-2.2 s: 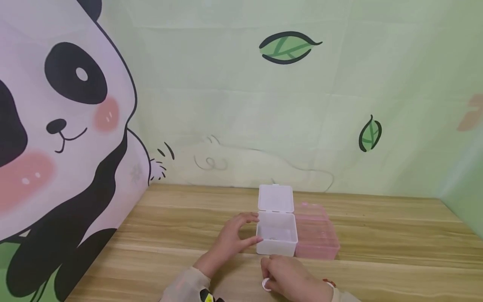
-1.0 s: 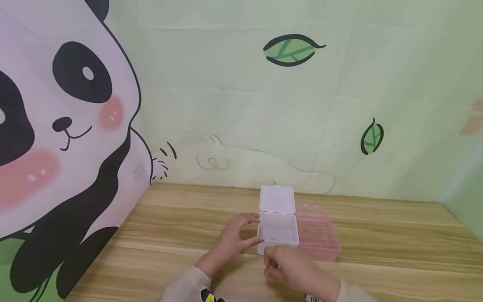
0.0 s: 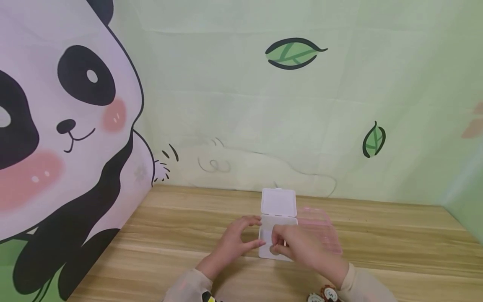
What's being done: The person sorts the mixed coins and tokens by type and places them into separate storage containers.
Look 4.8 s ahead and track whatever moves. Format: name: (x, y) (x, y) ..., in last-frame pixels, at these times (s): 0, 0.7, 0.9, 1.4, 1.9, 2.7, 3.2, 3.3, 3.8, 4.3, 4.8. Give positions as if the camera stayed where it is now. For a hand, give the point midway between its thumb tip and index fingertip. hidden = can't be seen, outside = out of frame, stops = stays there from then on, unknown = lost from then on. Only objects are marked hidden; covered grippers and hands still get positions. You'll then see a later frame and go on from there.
right hand: (268, 241) (269, 227) (269, 226) (268, 228) (268, 230) (268, 229) (267, 230) (266, 231) (263, 244) (260, 267) (256, 288)

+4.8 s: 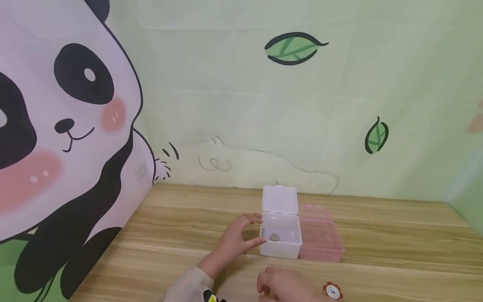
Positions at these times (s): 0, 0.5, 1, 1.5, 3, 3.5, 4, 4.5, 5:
silver coin: hidden hidden hidden hidden hidden hidden hidden (265, 297) (269, 279)
right hand: (257, 286) (256, 294) (254, 296) (255, 296) (257, 295) (257, 290) (257, 289) (260, 280) (264, 265)

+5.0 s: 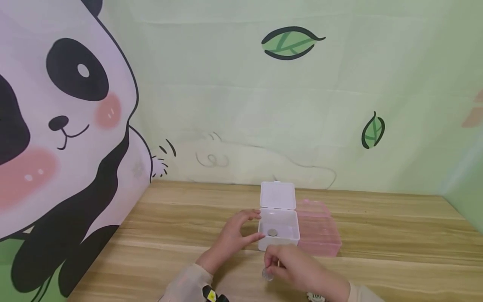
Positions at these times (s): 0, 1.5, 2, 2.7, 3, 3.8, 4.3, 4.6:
silver coin: (267, 274) (273, 232) (273, 232) hidden hidden hidden (273, 232) (273, 232)
right hand: (262, 261) (269, 218) (266, 219) (265, 223) (265, 223) (267, 221) (269, 219) (271, 218)

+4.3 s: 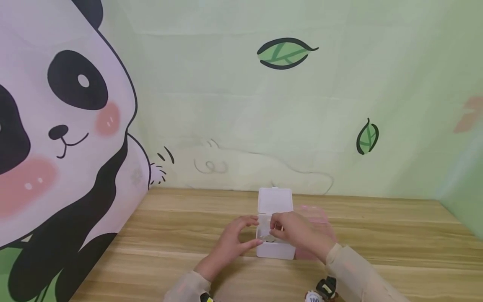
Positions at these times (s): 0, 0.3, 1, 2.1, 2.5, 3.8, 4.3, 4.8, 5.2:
left hand: (256, 226) (257, 226) (259, 225) (283, 248) (291, 257) (302, 295) stops
right hand: (267, 225) (268, 223) (285, 218) (308, 223) (313, 223) stops

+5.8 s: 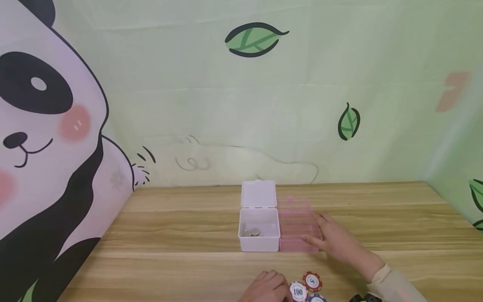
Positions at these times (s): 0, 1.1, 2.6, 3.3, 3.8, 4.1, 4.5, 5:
purple 500 poker chip: hidden (290, 299) (278, 244) (286, 229) (288, 224) (291, 225) (291, 226) (288, 236)
left hand: (285, 290) (281, 284) (271, 238) (278, 222) (280, 218) stops

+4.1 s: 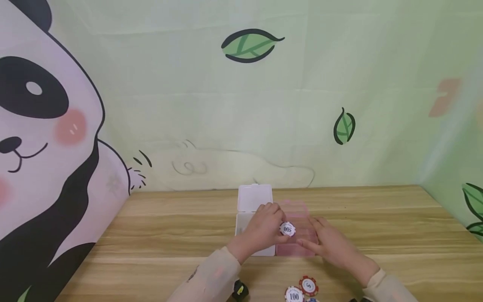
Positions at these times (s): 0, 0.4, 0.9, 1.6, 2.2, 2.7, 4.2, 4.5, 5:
purple 500 poker chip: (288, 229) (287, 229) (284, 239) stops
left hand: (279, 224) (280, 224) (280, 222) (283, 237) (284, 257) (288, 271) (290, 286) (289, 286) (287, 281)

